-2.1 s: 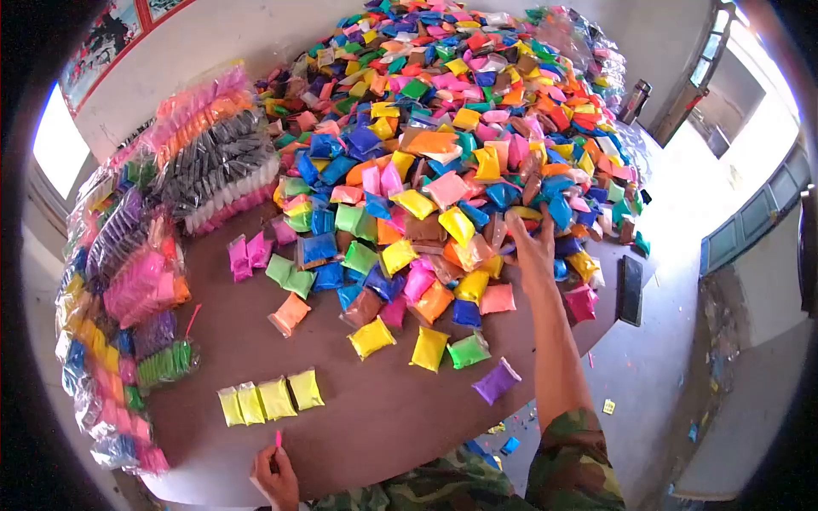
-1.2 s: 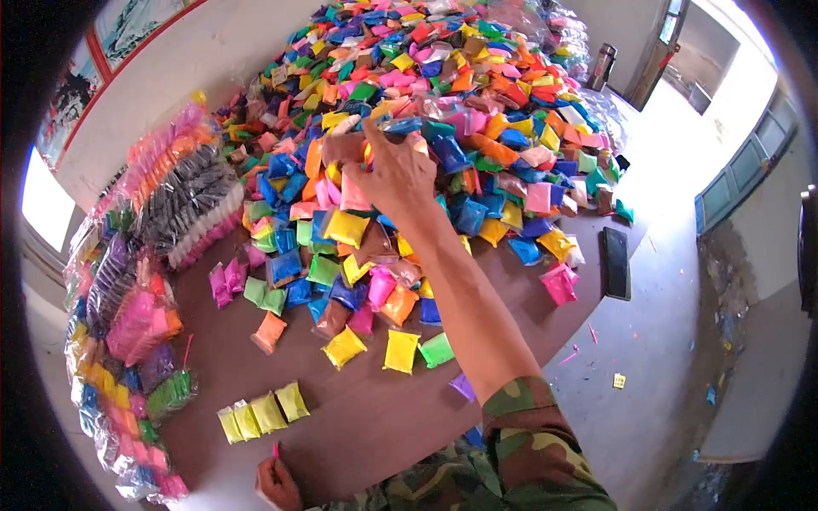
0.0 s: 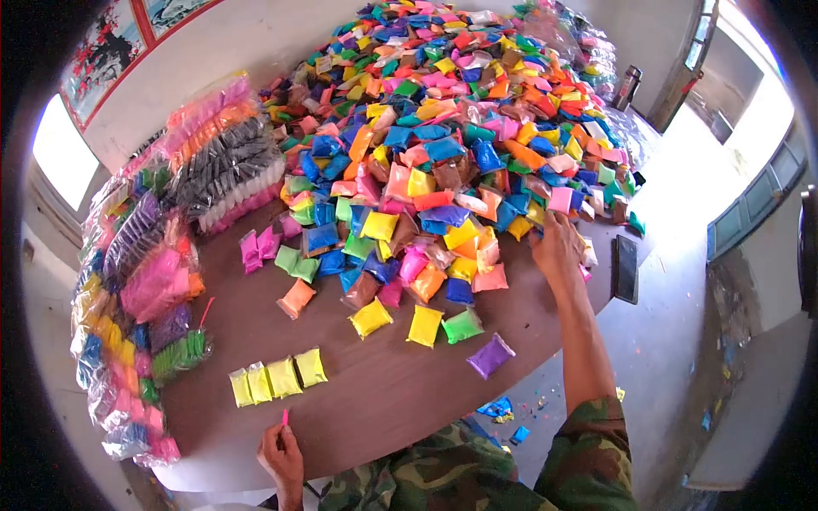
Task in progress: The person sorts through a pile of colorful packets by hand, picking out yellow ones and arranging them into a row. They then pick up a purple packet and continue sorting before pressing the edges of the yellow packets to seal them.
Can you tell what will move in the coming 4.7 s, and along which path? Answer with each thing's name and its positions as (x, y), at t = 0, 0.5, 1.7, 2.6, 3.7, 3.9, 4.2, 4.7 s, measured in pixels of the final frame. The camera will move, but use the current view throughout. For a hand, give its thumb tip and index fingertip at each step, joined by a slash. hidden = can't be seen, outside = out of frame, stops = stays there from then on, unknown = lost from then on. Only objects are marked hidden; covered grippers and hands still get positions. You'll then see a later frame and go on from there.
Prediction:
bright yellow packet: hidden (539, 206) (381, 407) (387, 399) (410, 339) stops
right hand: (536, 237)/(548, 213) (549, 220)/(554, 206) (394, 426)/(384, 409) (398, 421)/(388, 403) (428, 366)/(428, 350) (500, 355)/(501, 344) (518, 343)/(522, 328) (522, 343)/(524, 331)

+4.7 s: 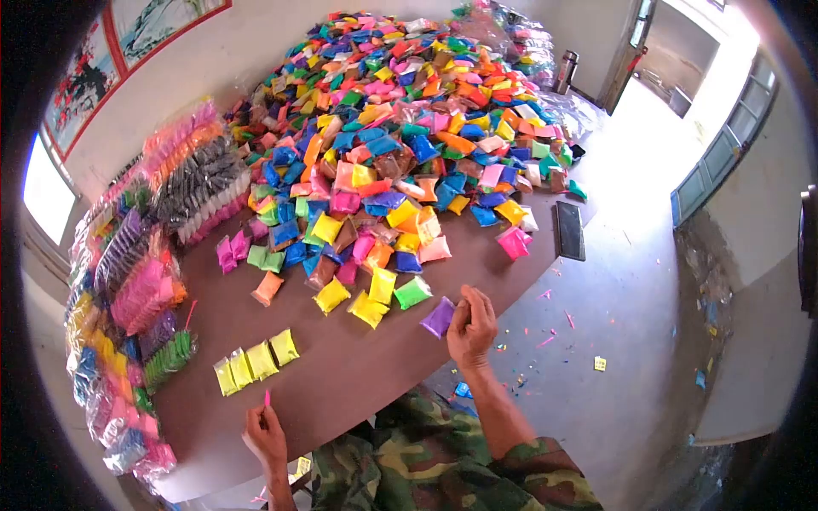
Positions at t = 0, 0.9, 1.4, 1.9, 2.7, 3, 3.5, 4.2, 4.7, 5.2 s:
small pink stick: (267, 399) (321, 385) (322, 385) (322, 379) (318, 377) (316, 376) (317, 374) (309, 375) stops
bright yellow packet: hidden hidden hidden hidden hidden (538, 124) (519, 124) (342, 350) (340, 352) (393, 273)
left hand: (266, 407)/(265, 408) (320, 392)/(316, 390) (322, 390)/(318, 390) (320, 387)/(317, 389) (316, 382)/(314, 376) (316, 382)/(315, 375) (319, 377)/(316, 374) (309, 385)/(305, 387) stops
right hand: (467, 301)/(467, 289) (467, 305)/(466, 290) (469, 305)/(466, 290) (471, 308)/(469, 291) (548, 148)/(551, 136) (539, 129)/(546, 118) (530, 128)/(532, 128) (355, 345)/(363, 348) (349, 348)/(358, 353) (408, 268)/(405, 259)

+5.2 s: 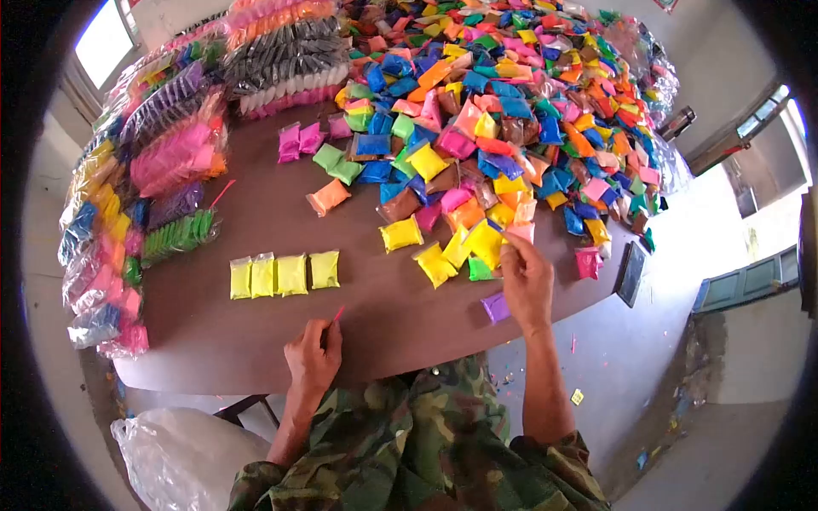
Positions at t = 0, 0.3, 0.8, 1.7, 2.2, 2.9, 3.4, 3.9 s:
bright yellow packet: (484, 243) (458, 244) (446, 238) stops
right hand: (505, 247)/(503, 235) (475, 249)/(476, 234) (531, 265)/(537, 251) (551, 274)/(551, 261) stops

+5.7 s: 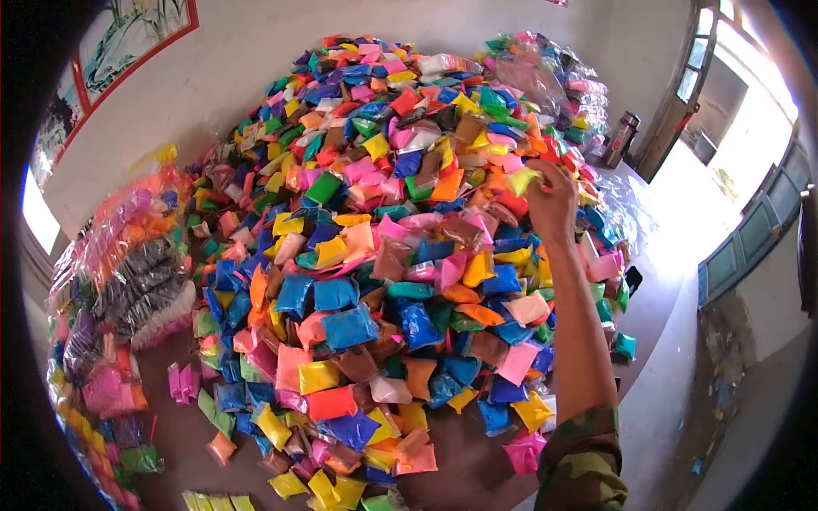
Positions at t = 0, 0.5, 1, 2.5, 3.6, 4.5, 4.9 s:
pale yellow packet: hidden hidden (498, 224) outside outside outside outside
pale yellow packet: hidden hidden (495, 197) outside stops

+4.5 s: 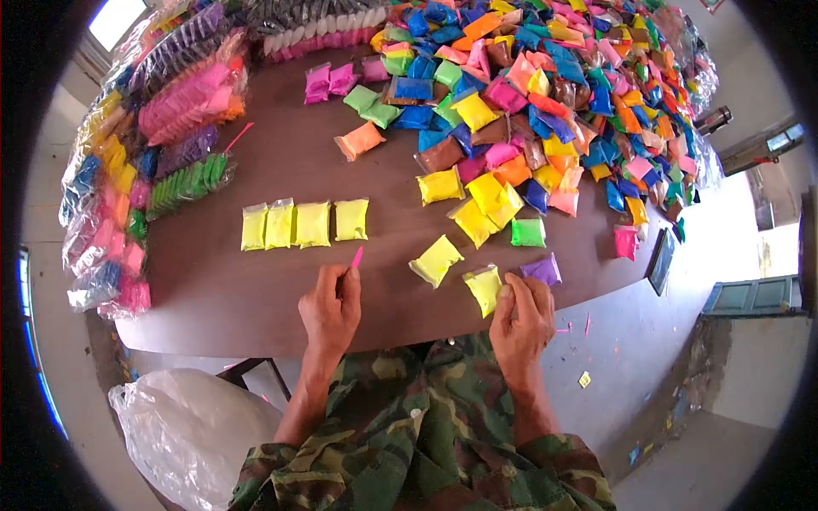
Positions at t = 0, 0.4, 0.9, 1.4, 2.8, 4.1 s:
small pink stick: (357, 258) (358, 258) (459, 308) (471, 300) (471, 297) (468, 287)
pale yellow packet: (484, 289) (479, 283) (481, 298) (487, 302) (488, 311) (485, 312)
left hand: (354, 271)/(346, 276) (355, 270)/(348, 274) (447, 320)/(447, 312) (454, 327)/(464, 308) (452, 320)/(457, 312) (451, 307)/(453, 302)
right hand: (507, 291)/(513, 278) (475, 317)/(483, 282) (483, 326)/(482, 300) (480, 331)/(484, 299) (485, 332)/(487, 307) (480, 335)/(489, 304)

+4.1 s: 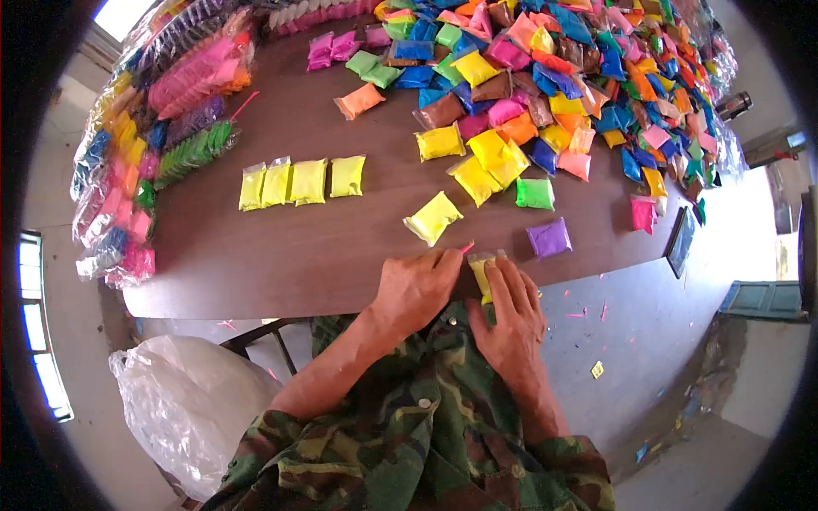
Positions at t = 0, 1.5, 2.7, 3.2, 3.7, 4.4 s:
small pink stick: (467, 248) (428, 274) (289, 242) stops
pale yellow packet: (484, 276) (490, 254) (338, 170) stops
left hand: (448, 269)/(450, 264) (412, 288)/(412, 282) (287, 256)/(281, 254) stops
right hand: (479, 302)/(488, 267) (493, 278)/(498, 244) (338, 196)/(330, 161) (340, 198)/(331, 163) (338, 202)/(324, 169) (339, 204)/(330, 169)

